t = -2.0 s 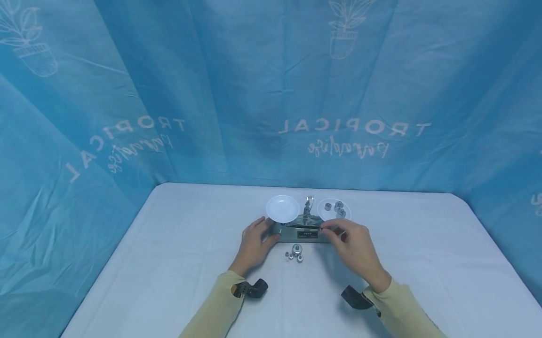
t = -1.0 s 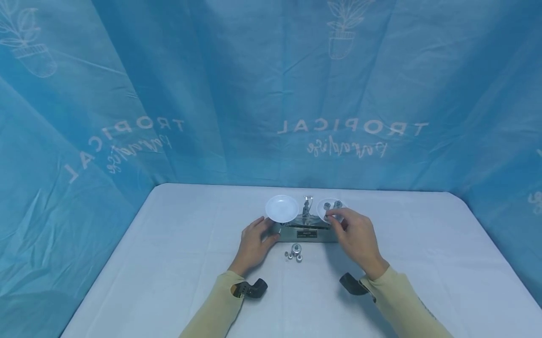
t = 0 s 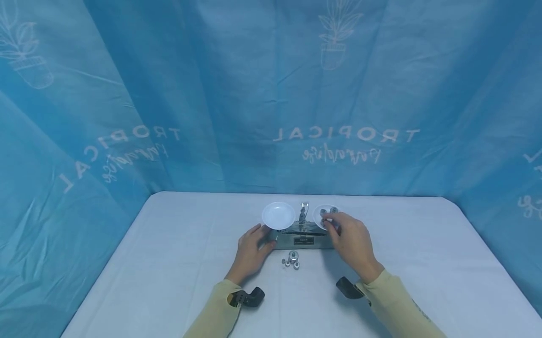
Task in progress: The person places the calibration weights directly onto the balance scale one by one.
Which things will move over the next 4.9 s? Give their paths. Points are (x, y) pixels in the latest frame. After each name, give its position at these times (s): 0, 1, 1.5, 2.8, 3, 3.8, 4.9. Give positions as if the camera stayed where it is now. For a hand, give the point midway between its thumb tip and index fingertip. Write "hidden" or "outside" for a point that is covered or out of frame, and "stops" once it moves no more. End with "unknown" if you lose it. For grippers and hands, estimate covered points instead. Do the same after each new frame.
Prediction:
right hand: (325, 221) (302, 253) (297, 262) (296, 268) (297, 267) (296, 255) (296, 250)

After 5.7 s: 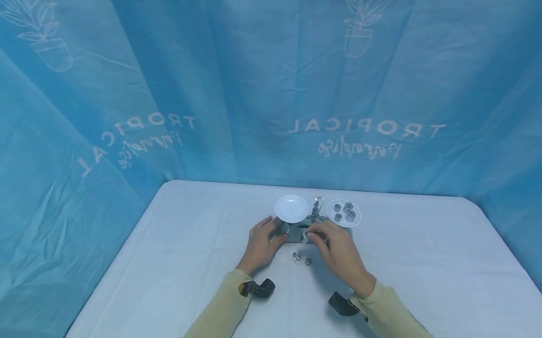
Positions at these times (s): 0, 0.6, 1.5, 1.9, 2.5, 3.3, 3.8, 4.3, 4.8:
large silver calibration weight: (306, 236) (305, 223) (297, 208) (294, 205) (291, 202) stops
right hand: (309, 234) (309, 220) (301, 203) (297, 200) (294, 198) (292, 194) (301, 202) (306, 217) (308, 231)

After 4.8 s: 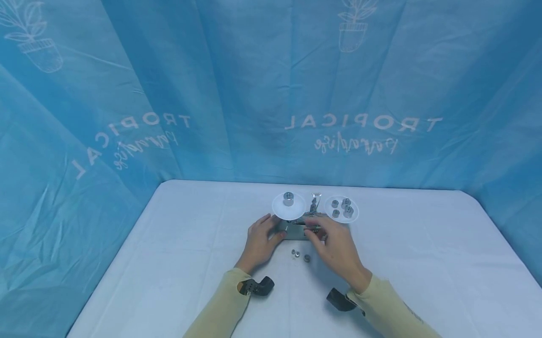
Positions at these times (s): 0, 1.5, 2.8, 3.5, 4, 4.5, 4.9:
right hand: (306, 228) (307, 249) (307, 257) (307, 257) (307, 255) (309, 251) (308, 247)

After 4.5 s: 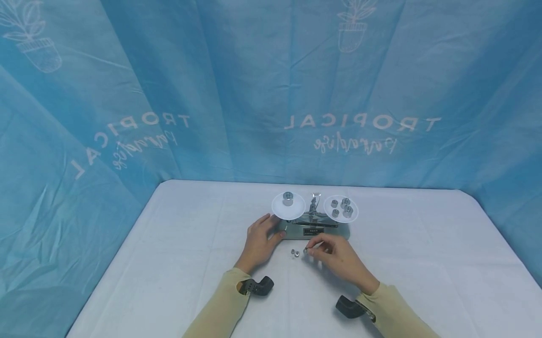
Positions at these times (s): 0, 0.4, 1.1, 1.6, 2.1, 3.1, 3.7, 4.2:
small silver calibration weight: (306, 251) (304, 246) (304, 230) (303, 222) (302, 215) (297, 206) stops
right hand: (309, 250) (307, 246) (308, 232) (307, 222) (306, 215) (300, 205) stops

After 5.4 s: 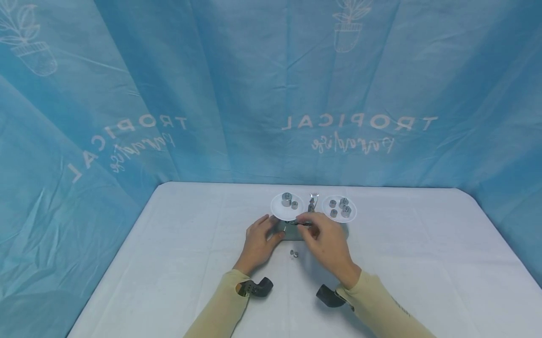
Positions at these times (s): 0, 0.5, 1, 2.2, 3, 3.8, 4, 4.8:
right hand: (299, 223) (297, 238) (295, 246) (296, 255) (296, 255) (297, 253) (298, 252) (297, 247)

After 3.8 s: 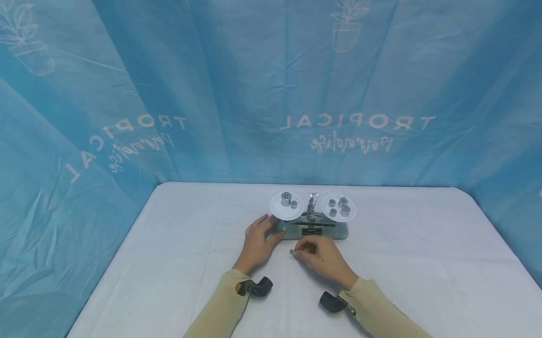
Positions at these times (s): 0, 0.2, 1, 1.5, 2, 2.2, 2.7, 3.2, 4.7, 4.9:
tiny silver calibration weight: (295, 253) (295, 252) (294, 246) (297, 236) (299, 223) (299, 219) (296, 213) stops
right hand: (296, 253) (297, 252) (297, 246) (299, 236) (302, 224) (302, 219) (299, 212) (296, 209) (300, 216) (300, 222)

